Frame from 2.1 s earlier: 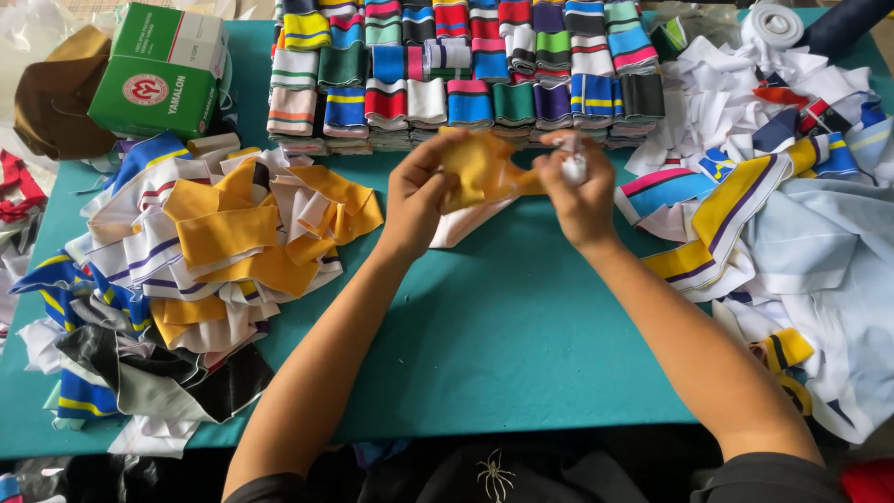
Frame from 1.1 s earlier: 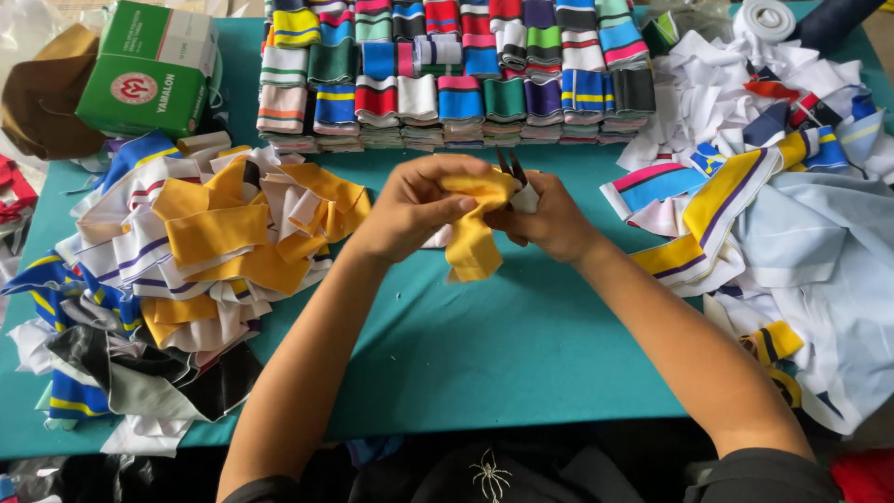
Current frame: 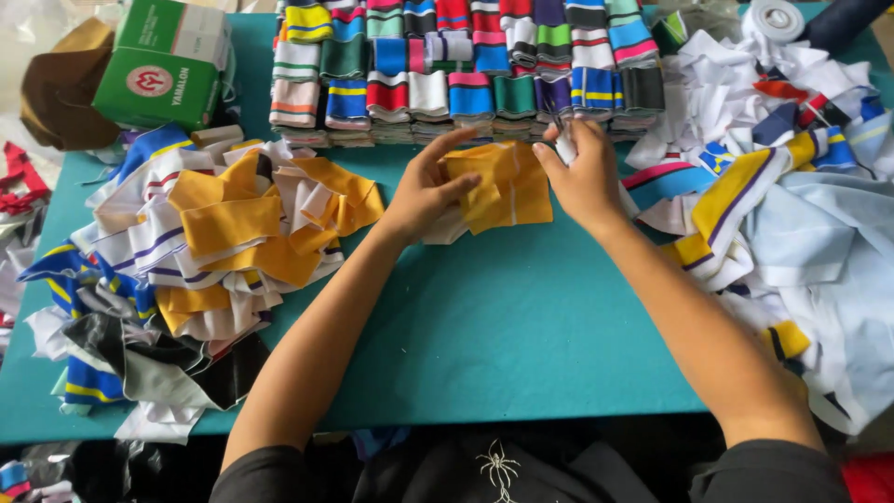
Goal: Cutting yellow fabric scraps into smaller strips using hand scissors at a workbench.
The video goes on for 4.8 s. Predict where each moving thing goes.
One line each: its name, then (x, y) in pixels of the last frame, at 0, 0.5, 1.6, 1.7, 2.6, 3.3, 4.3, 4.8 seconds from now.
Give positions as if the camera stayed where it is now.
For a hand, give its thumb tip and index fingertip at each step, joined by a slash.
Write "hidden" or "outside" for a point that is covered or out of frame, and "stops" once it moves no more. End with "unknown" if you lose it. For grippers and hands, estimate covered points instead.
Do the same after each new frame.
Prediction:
yellow fabric piece with white trim: (500, 184) (488, 178) (481, 166) (479, 164) (483, 169) (481, 177) (482, 165) (477, 160)
white-handled thread snips: (563, 140) (535, 165) (513, 193) (512, 190) (514, 198) (511, 203) (513, 196) (513, 196)
left hand: (484, 180)/(477, 125) (481, 181)/(482, 139) (485, 189)/(451, 106) (487, 193)/(453, 107) (484, 174)/(446, 108) (479, 169)/(449, 115) (501, 188)/(458, 110) (503, 191)/(443, 104)
right hand: (536, 147)/(550, 140) (533, 162)/(526, 154) (513, 152)/(506, 211) (516, 152)/(507, 213) (517, 164)/(511, 212) (511, 170)/(504, 214) (519, 173)/(514, 218) (521, 168)/(522, 211)

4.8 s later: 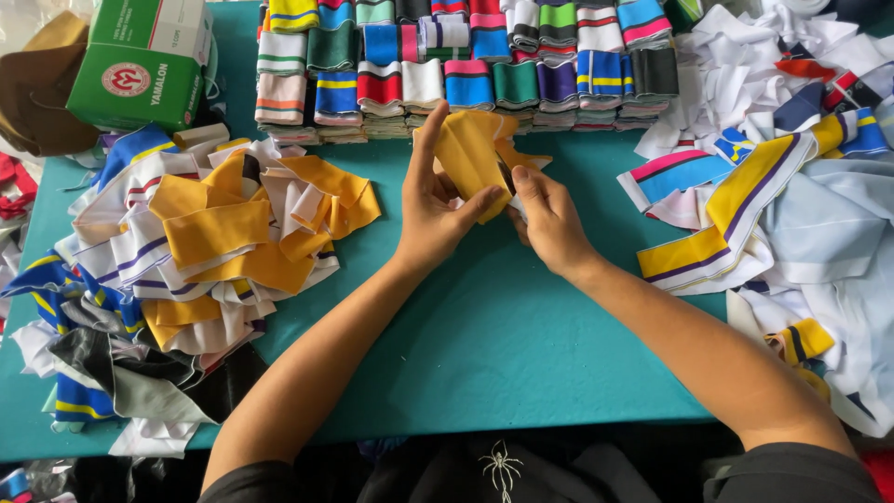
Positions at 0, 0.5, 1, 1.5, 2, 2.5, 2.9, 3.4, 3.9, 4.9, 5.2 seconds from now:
yellow fabric piece with white trim: (472, 158) (478, 160) (485, 166) (487, 172) (488, 174) (496, 177) (488, 173) (471, 186) (511, 151) (516, 199) (555, 200)
white-handled thread snips: (511, 193) (515, 190) (519, 191) (521, 190) (522, 189) (529, 190) (528, 185) (530, 174) (636, 103) (569, 150) (616, 137)
left hand: (501, 189)/(433, 99) (510, 196)/(444, 102) (517, 205)/(453, 105) (518, 207)/(454, 107) (520, 209)/(460, 110) (529, 220)/(478, 118) (521, 209)/(459, 109) (433, 146)/(441, 116) (468, 167)/(467, 127) (481, 170)/(510, 116) (522, 204)/(561, 138)
right hand: (520, 163)/(521, 208) (517, 165)/(519, 207) (521, 162)/(512, 201) (521, 157)/(515, 202) (524, 154)/(521, 204) (529, 153)/(527, 203) (536, 157)/(528, 200) (531, 177)/(525, 164) (605, 109)/(607, 115) (534, 186)/(543, 189) (616, 160)/(577, 162)

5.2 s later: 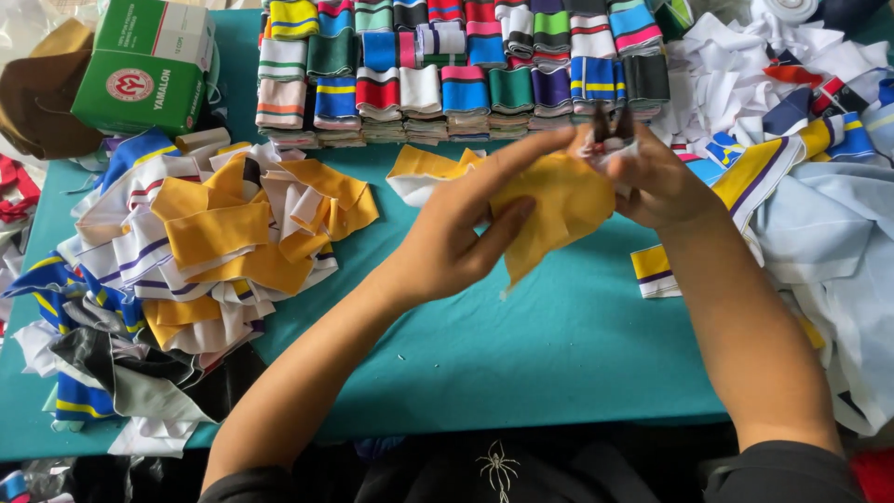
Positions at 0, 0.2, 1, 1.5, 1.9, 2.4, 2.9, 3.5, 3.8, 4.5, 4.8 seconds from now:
yellow fabric piece with white trim: (552, 200) (548, 221) (554, 194) (516, 207) (499, 190) (476, 163) (486, 161) (487, 147) (486, 147) (492, 151) (493, 152)
white-handled thread snips: (612, 138) (629, 129) (716, 81) (562, 146) (579, 105) (509, 189) (514, 181) (522, 180) (522, 184) (526, 181) (529, 182)
left hand: (520, 204)/(558, 138) (511, 203)/(568, 143) (542, 246)/(527, 95) (487, 193)/(460, 127) (466, 150)/(462, 98) (483, 167)/(449, 77) (497, 172)/(468, 90) (499, 174)/(460, 84) (499, 175)/(467, 85) (507, 189)/(478, 90) (508, 191)/(480, 93)
right hand: (612, 161)/(574, 163) (554, 175)/(553, 206) (676, 116)/(675, 93) (537, 167)/(539, 131) (547, 121)/(559, 96) (512, 162)/(497, 196) (521, 159)/(505, 191) (526, 162)/(522, 204) (522, 165)/(521, 198) (530, 163)/(525, 195) (534, 161)/(527, 195)

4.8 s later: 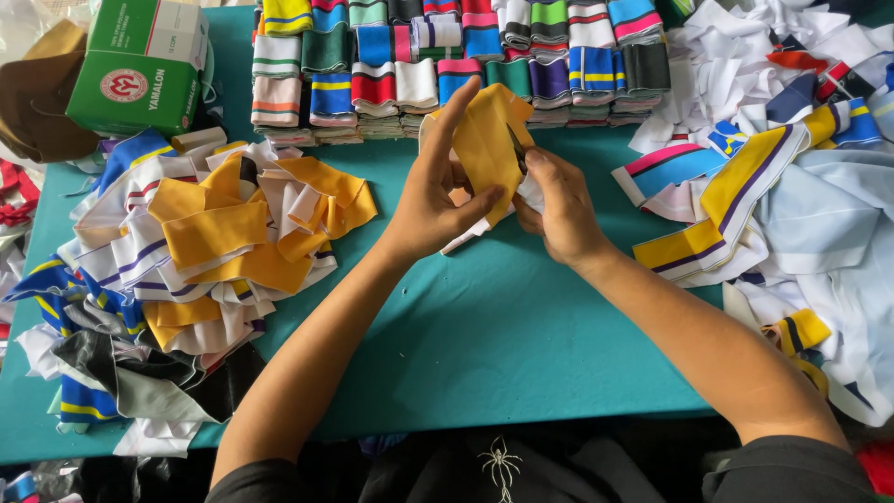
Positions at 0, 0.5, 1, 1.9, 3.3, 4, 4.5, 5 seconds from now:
yellow fabric piece with white trim: (487, 147) (488, 145) (488, 145) (485, 145) (503, 163) (507, 169) (506, 169) (474, 190)
left hand: (504, 186)/(472, 86) (503, 185)/(472, 85) (502, 185)/(470, 85) (503, 183)/(466, 79) (512, 206)/(498, 97) (508, 212)/(503, 99) (505, 211)/(503, 101) (475, 140)/(484, 110)
right hand: (530, 155)/(523, 189) (530, 154)/(524, 189) (531, 159)/(522, 193) (529, 162)/(500, 174) (543, 152)/(523, 169) (547, 149)/(536, 178) (541, 149)/(532, 173) (501, 172)/(510, 147)

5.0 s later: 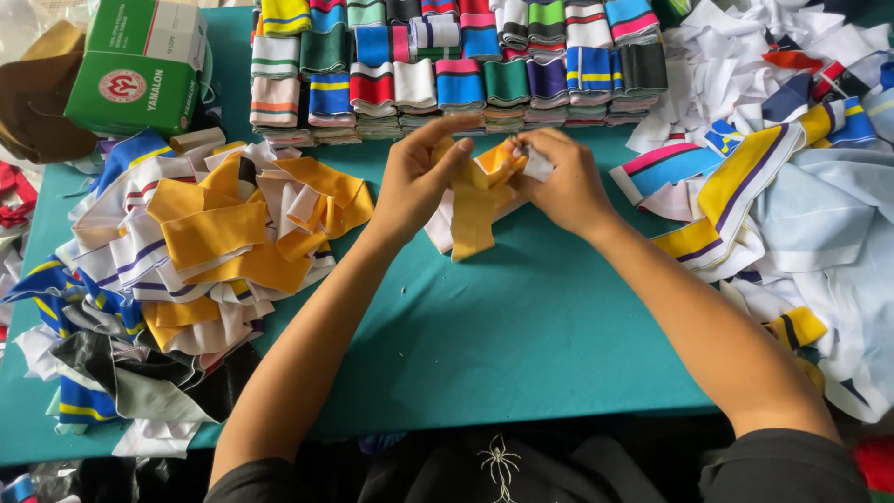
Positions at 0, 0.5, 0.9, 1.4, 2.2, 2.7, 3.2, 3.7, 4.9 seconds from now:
yellow fabric piece with white trim: (475, 190) (474, 193) (472, 193) (470, 182) (503, 195) (493, 195) (480, 187) (476, 184) (474, 174)
white-handled thread snips: (531, 161) (536, 162) (527, 160) (545, 150) (570, 162) (552, 177) (540, 173) (520, 187) (512, 196)
left hand: (475, 140)/(484, 111) (450, 167)/(463, 134) (442, 162)/(458, 135) (431, 157)/(442, 115) (480, 195)/(449, 140) (466, 186)/(432, 116) (473, 192)/(437, 126) (476, 185)/(442, 125) (482, 187)/(445, 110)
right hand: (501, 172)/(510, 148) (523, 165)/(520, 151) (518, 164)/(509, 154) (517, 161)/(513, 145) (557, 183)/(560, 150) (558, 195)/(539, 175) (524, 176)/(521, 170) (530, 170)/(505, 184) (519, 183)/(503, 206)

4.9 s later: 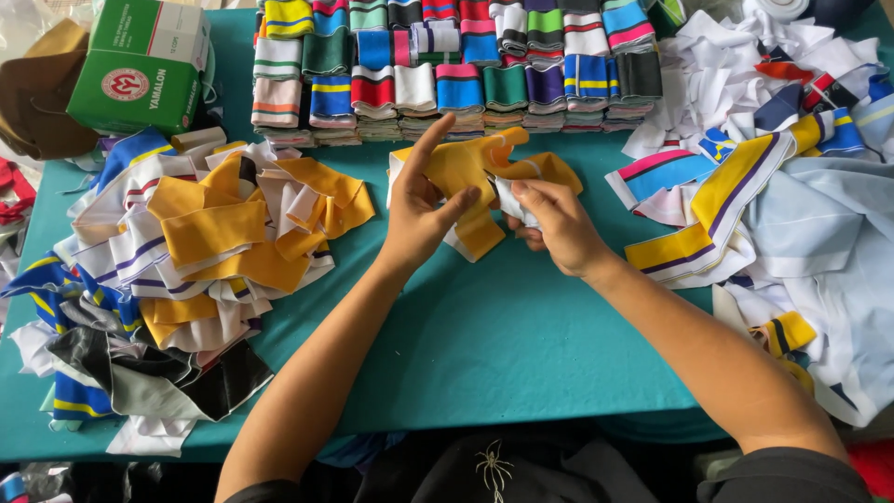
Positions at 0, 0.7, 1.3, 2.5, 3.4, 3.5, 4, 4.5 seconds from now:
yellow fabric piece with white trim: (471, 176) (466, 172) (472, 179) (481, 186) (487, 193) (486, 193) (474, 196) (485, 177)
white-handled thread snips: (508, 198) (506, 193) (510, 190) (515, 193) (517, 191) (517, 192) (538, 175) (634, 171)
left hand: (479, 189)/(442, 112) (486, 191)/(443, 110) (498, 202)/(457, 116) (509, 213)/(471, 118) (514, 226)/(480, 129) (513, 227)/(481, 128) (428, 159)/(435, 125) (442, 164)/(441, 123)
right hand: (515, 185)/(500, 208) (514, 183)/(502, 211) (518, 183)/(508, 211) (516, 179)/(514, 212) (517, 172)/(524, 212) (518, 171)/(522, 214) (520, 193)/(539, 161) (591, 138)/(584, 130)

